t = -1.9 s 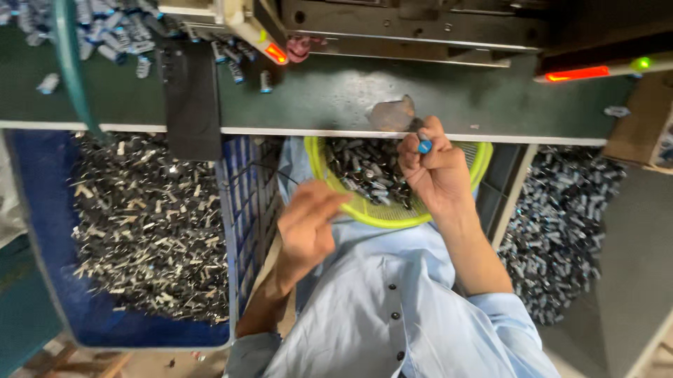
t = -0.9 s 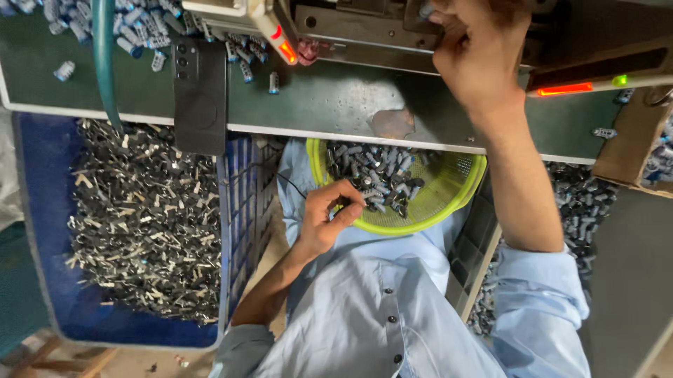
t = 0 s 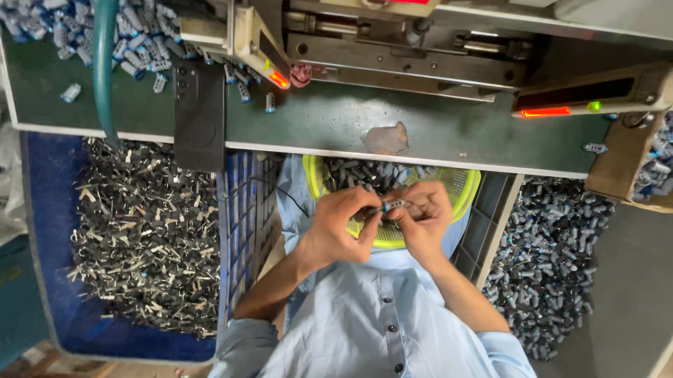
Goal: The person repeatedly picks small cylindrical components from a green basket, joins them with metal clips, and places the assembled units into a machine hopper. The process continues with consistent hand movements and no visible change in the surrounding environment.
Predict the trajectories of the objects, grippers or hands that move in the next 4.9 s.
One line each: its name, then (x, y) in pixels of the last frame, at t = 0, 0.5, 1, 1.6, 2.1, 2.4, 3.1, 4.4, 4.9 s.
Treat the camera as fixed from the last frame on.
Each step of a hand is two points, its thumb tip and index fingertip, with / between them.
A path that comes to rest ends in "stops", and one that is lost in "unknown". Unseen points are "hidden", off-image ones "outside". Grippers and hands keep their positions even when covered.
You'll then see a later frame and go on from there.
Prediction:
grey cylindrical component with blue end: (392, 205) (420, 159) hidden hidden hidden hidden hidden hidden hidden
grey cylindrical component with blue end: hidden hidden hidden hidden (399, 213) (396, 211) (412, 43) hidden hidden
grey cylindrical component with blue end: hidden hidden hidden hidden hidden hidden hidden (396, 210) (425, 89)
left hand: (375, 215)/(374, 207) (216, 232)/(261, 245) (302, 218)/(327, 220) (384, 219)/(382, 214) (393, 212)/(392, 204) (379, 216)/(377, 211) (351, 205)/(354, 216) (380, 220)/(381, 209) (355, 220)/(360, 221)
right hand: (392, 209)/(408, 197) (413, 152)/(442, 152) (445, 104)/(437, 93) (399, 191)/(403, 174) (408, 214)/(409, 208) (402, 207)/(420, 202) (435, 46)/(425, 52) (396, 210)/(416, 203) (425, 129)/(435, 122)

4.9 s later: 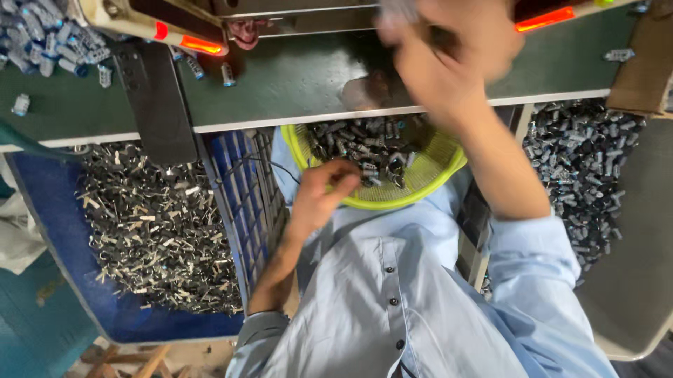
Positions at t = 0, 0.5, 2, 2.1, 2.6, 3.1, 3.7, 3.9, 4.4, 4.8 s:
grey cylindrical component with blue end: hidden hidden hidden hidden (384, 181) (401, 164) (412, 137) (417, 89) outside hidden
left hand: (348, 182)/(354, 182) (384, 170)/(379, 164) (370, 179)/(370, 171) (374, 176)/(373, 169) (374, 187)/(381, 175) (373, 172)/(381, 164) (339, 175)/(339, 172) (330, 176)/(337, 178) (318, 180)/(332, 191) (350, 171)/(347, 169)

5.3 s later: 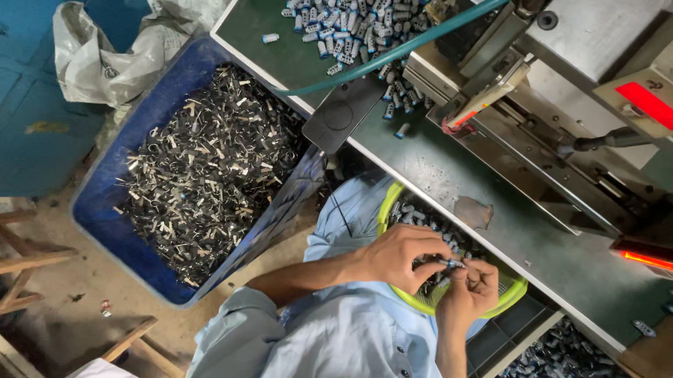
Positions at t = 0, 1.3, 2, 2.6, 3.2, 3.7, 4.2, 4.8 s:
grey cylindrical component with blue end: hidden hidden (423, 280) (445, 277) (553, 161) hidden hidden hidden
grey cylindrical component with blue end: hidden hidden hidden hidden hidden hidden (443, 277) (554, 193)
left hand: (436, 269)/(445, 258) (433, 259)/(443, 258) (411, 267)/(427, 256) (432, 271)/(452, 272) (407, 266)/(404, 275) (415, 260)/(410, 259) (432, 276)/(437, 266) (378, 266)/(394, 277)
right hand: (460, 263)/(466, 264) (525, 168)/(526, 154) (436, 289)/(444, 269) (437, 274)/(454, 279) (567, 177)/(570, 167) (453, 259)/(472, 231) (439, 279)/(460, 283) (562, 204)/(578, 202)

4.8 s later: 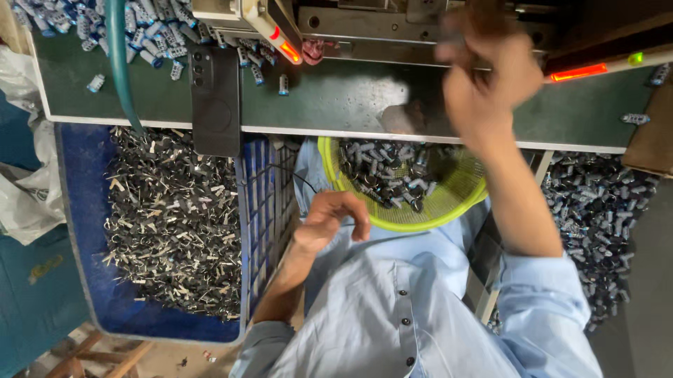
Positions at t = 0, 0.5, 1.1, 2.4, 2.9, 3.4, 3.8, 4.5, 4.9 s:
grey cylindrical component with blue end: hidden hidden hidden (372, 190) (384, 191) (396, 192) (407, 178) hidden hidden
left hand: (333, 226)/(363, 221) (360, 194)/(359, 192) (384, 189)/(381, 184) (368, 184)/(375, 187) (341, 195)/(355, 205) (380, 191)/(384, 181) (282, 233)/(293, 218) (384, 182)/(371, 175) (396, 199)/(393, 182)
right hand: (467, 47)/(474, 38) (444, 127)/(435, 131) (387, 162)/(387, 142) (452, 107)/(481, 106) (459, 57)/(448, 59) (400, 195)/(407, 188) (408, 169)/(423, 165) (440, 63)/(445, 67) (415, 195)/(408, 186)

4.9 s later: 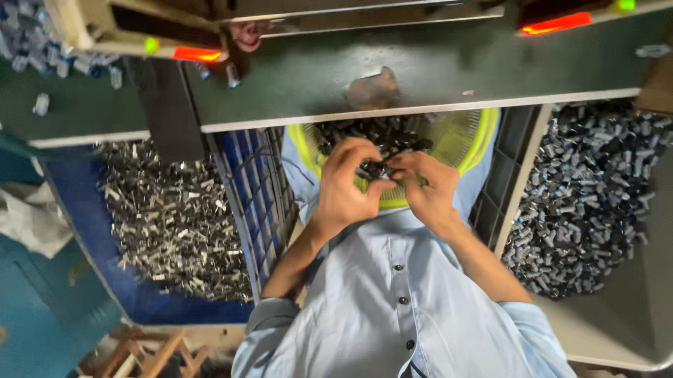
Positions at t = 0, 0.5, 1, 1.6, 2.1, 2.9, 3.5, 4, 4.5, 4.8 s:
grey cylindrical component with blue end: (381, 170) (402, 170) (428, 140) outside hidden hidden hidden hidden hidden hidden
grey cylindrical component with blue end: hidden hidden hidden (340, 185) (335, 179) (399, 159) hidden hidden hidden hidden
left hand: (379, 178)/(372, 162) (389, 187)/(381, 180) (343, 199)/(336, 185) (349, 191)/(347, 181) (345, 182)/(338, 173) (368, 188)/(364, 181) (386, 176)/(385, 160) (422, 140)/(424, 130) (390, 147)/(393, 140) (389, 156)/(394, 138)
right hand: (403, 168)/(393, 160) (398, 169)/(414, 159) (420, 150)/(435, 122) outside outside (399, 155)/(425, 143) unknown

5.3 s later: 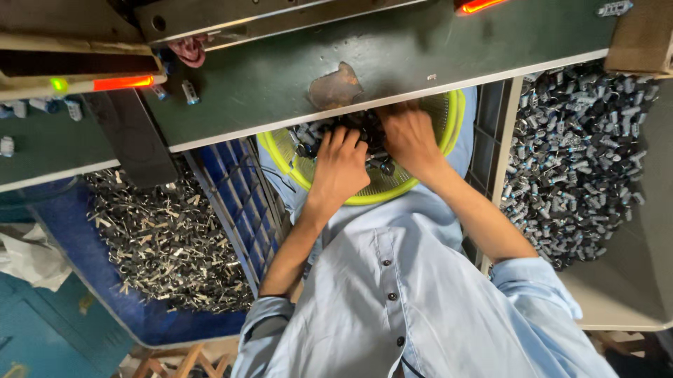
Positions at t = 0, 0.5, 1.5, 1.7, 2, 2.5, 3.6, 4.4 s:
left hand: (364, 155)/(363, 149) (378, 163)/(374, 151) (310, 180)/(324, 186) (301, 183)/(315, 190) (295, 179)/(310, 187) (352, 163)/(347, 155) (300, 186)/(312, 204) (343, 178)/(345, 164)
right hand: (386, 129)/(375, 102) (399, 155)/(388, 144) outside outside (317, 178)/(322, 142) (378, 152)/(389, 147) outside (369, 163)/(384, 148)

